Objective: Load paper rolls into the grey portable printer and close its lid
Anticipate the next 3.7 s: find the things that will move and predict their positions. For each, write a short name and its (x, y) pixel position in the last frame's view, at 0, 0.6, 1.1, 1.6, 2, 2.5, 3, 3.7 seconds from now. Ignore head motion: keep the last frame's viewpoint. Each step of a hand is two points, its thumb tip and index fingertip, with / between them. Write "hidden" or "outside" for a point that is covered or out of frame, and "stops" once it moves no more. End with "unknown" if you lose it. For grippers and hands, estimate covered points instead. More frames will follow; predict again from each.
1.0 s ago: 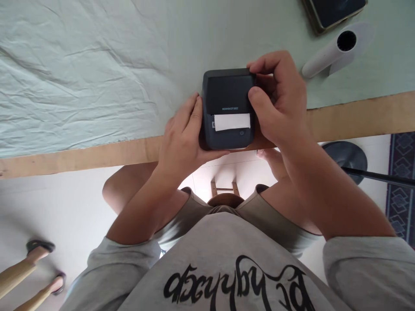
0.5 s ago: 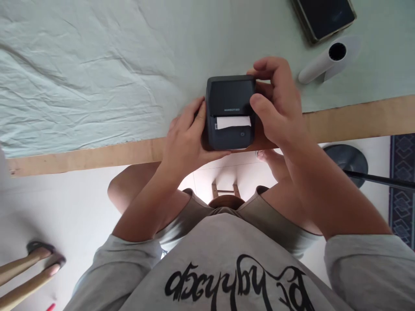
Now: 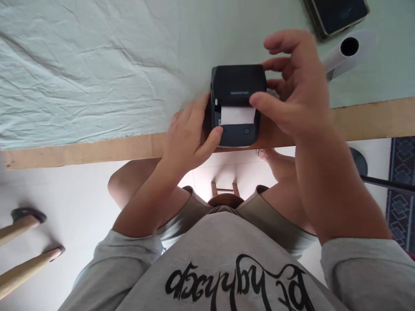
white paper roll with small core: (237, 115) (237, 115) (236, 107) (265, 83) (302, 51) (276, 66) (278, 48) (278, 48)
white paper roll with wide black core: (342, 54) (342, 54) (342, 54) (342, 54) (342, 54) (342, 54) (339, 56) (299, 71)

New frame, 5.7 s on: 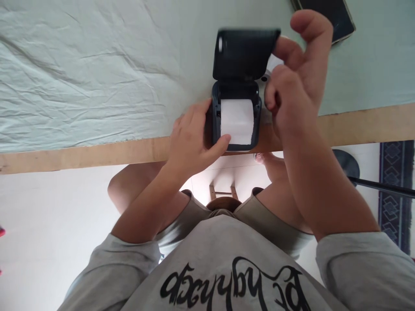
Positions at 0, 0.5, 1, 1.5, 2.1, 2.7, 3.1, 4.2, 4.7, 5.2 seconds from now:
left hand: (230, 137)/(219, 102) (237, 143)/(229, 103) (235, 142)/(230, 105) (236, 142)/(229, 105) (240, 144)/(227, 102) (240, 156)/(218, 104) (239, 159)/(219, 103) (241, 158)/(219, 103) (240, 158)/(219, 104) (240, 155)/(220, 106)

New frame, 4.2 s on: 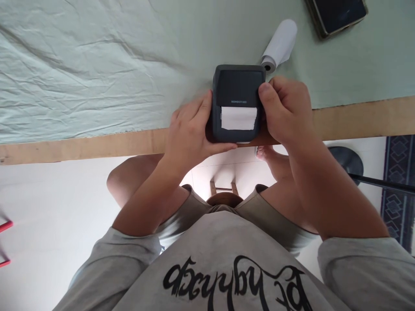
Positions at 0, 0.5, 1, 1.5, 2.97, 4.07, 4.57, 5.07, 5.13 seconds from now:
white paper roll with small core: (279, 45) (279, 45) (279, 45) (279, 45) (279, 45) (279, 45) (279, 44) (305, 73) (299, 81)
white paper roll with wide black core: (239, 118) (239, 118) (239, 118) (239, 118) (377, 0) (348, 38) stops
left hand: (241, 150)/(219, 93) (240, 150)/(219, 95) (240, 146)/(220, 97) (230, 122)/(217, 93) (209, 124)/(219, 94) (218, 124)/(219, 93) (220, 124)/(217, 91) (222, 125)/(218, 93) (223, 125)/(218, 92)
right hand: (257, 83)/(273, 108) (261, 77)/(269, 110) (252, 97)/(269, 109) (252, 93)/(280, 81) outside/(341, 10) (287, 57)/(284, 45) (273, 67)/(299, 35) (310, 75)/(300, 68) (302, 79)/(299, 71)

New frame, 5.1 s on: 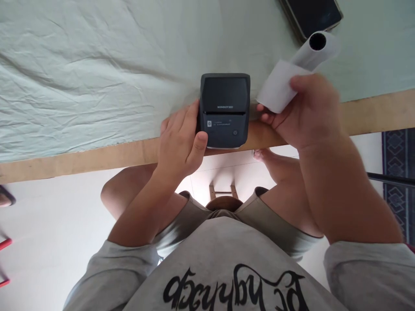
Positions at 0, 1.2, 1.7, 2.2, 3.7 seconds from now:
white paper roll with small core: (281, 86) (272, 105) (268, 98) (277, 88) (237, 83)
left hand: (208, 135)/(205, 101) (209, 135)/(203, 102) (209, 135)/(202, 102) (210, 133)/(202, 103) (217, 131)/(203, 100)
right hand: (282, 85)/(281, 77) (256, 114)/(271, 94) (259, 112)/(259, 84) (267, 102)/(289, 55) (232, 99)/(222, 69)

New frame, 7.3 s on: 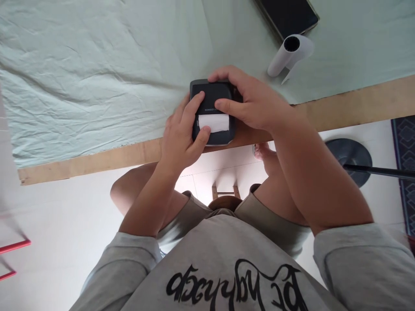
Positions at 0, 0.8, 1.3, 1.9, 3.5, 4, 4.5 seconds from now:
white paper roll with small core: (214, 123) (214, 123) (214, 123) (214, 123) hidden hidden (336, 52)
left hand: (211, 128)/(207, 93) (218, 153)/(196, 96) (219, 151)/(198, 100) (202, 127)/(199, 103) (186, 133)/(197, 102) (190, 136)/(197, 101) (192, 136)/(196, 102)
right hand: (218, 106)/(209, 86) (243, 108)/(225, 71) (240, 108)/(227, 64) (228, 108)/(225, 76) unknown

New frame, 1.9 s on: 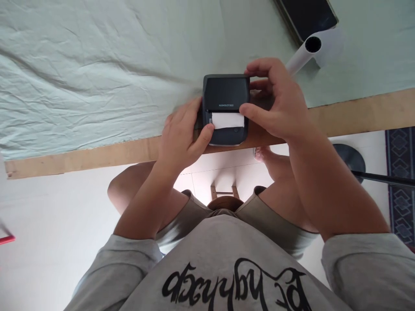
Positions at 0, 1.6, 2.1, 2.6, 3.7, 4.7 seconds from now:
white paper roll with small core: (228, 120) hidden hidden (364, 54) stops
white paper roll with wide black core: (310, 52) (310, 52) (310, 52) (310, 52) (259, 90) (224, 82)
left hand: (216, 125)/(211, 99) (202, 130)/(210, 98) (205, 133)/(210, 97) (207, 133)/(209, 98) (213, 128)/(206, 98) (214, 129)/(206, 100)

